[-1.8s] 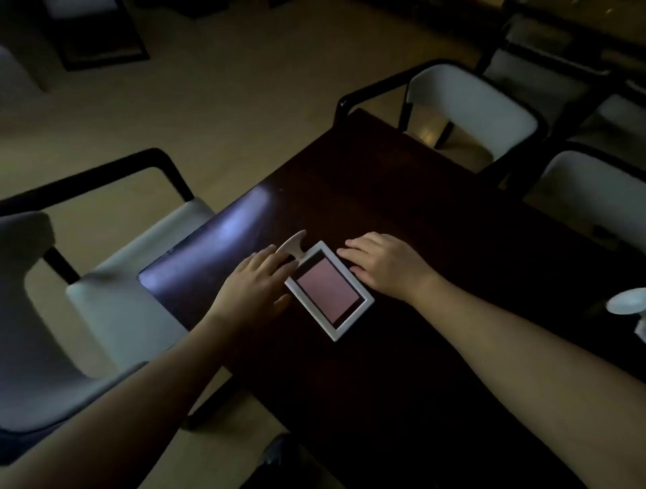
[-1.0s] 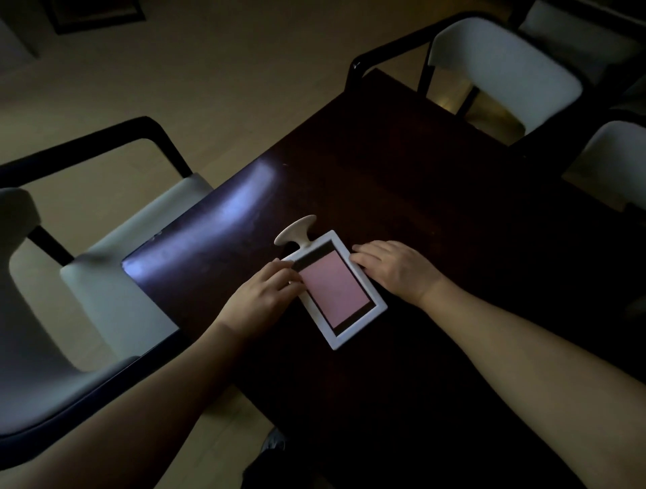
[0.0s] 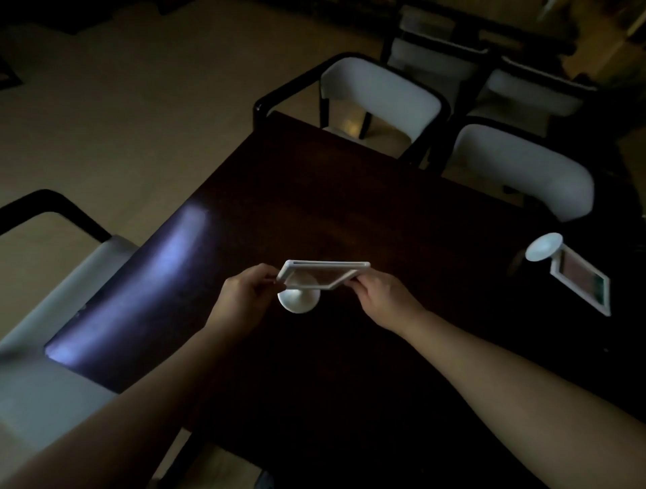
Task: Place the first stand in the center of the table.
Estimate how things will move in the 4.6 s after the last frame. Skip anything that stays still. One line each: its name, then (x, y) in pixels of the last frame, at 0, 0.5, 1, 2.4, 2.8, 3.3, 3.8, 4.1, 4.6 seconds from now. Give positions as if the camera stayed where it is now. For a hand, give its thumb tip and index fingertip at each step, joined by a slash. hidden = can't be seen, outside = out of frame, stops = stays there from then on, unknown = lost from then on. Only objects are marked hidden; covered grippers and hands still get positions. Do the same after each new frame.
white sign stand with pink card: (317, 278) (362, 288) (359, 288) (545, 356) (602, 369) outside outside outside outside
left hand: (280, 289)/(283, 279) (330, 292)/(333, 282) (335, 352)/(326, 301) (500, 419)/(493, 359) (548, 431)/(543, 372) (583, 441)/(583, 387) (590, 443)/(589, 389) (596, 448)/(588, 390) (575, 411)/(562, 348)
right hand: (349, 284)/(340, 277) (391, 303)/(388, 291) (346, 347)/(360, 319) (497, 400)/(507, 373) (550, 410)/(558, 386) (591, 422)/(595, 401) (591, 424)/(601, 402) (591, 426)/(603, 402) (594, 432)/(609, 405)

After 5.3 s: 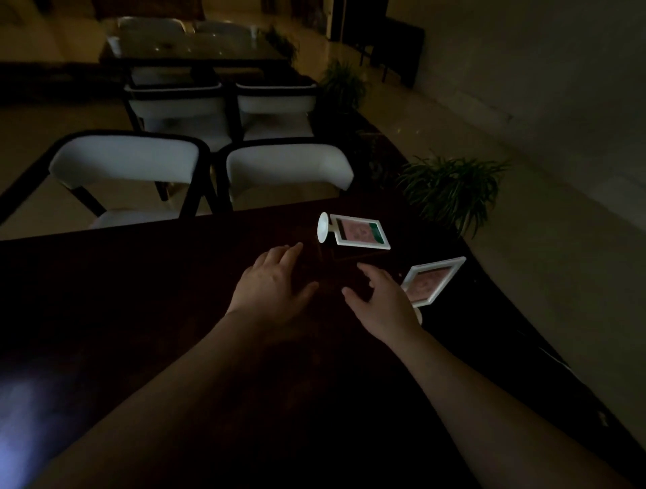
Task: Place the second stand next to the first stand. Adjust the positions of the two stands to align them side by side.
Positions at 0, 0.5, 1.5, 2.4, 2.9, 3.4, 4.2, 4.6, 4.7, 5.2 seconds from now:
white sign stand with green-topped pink card: (355, 231) (355, 231) (343, 223) (300, 249) (300, 250) (320, 274) (354, 293) (366, 295) stops
left hand: (316, 282)/(297, 239) (324, 253)/(316, 223) (317, 244)/(313, 224) (298, 310)/(290, 287) (306, 314)/(293, 280) (324, 346)/(312, 307) (364, 364)/(346, 325) (333, 315)/(319, 293) (331, 294)/(317, 269) (353, 272)/(356, 242)
right hand: (344, 285)/(356, 261) (334, 255)/(345, 250) (338, 239)/(337, 239) (319, 268)/(319, 264) (298, 301)/(298, 283) (313, 330)/(315, 309) (352, 351)/(350, 326) (380, 325)/(375, 311) (389, 301)/(384, 289) (378, 275)/(366, 253)

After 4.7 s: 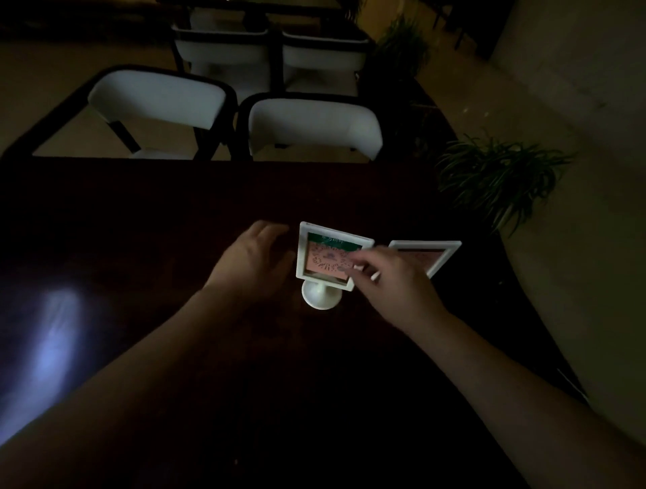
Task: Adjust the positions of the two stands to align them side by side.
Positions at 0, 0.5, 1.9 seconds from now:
white sign stand with green-topped pink card: (330, 261) (333, 263) (344, 272)
left hand: (292, 253)/(284, 224) (321, 234)/(332, 202) (329, 239)/(342, 233)
right hand: (349, 270)/(349, 257) (345, 240)/(340, 215) (366, 242)/(357, 239)

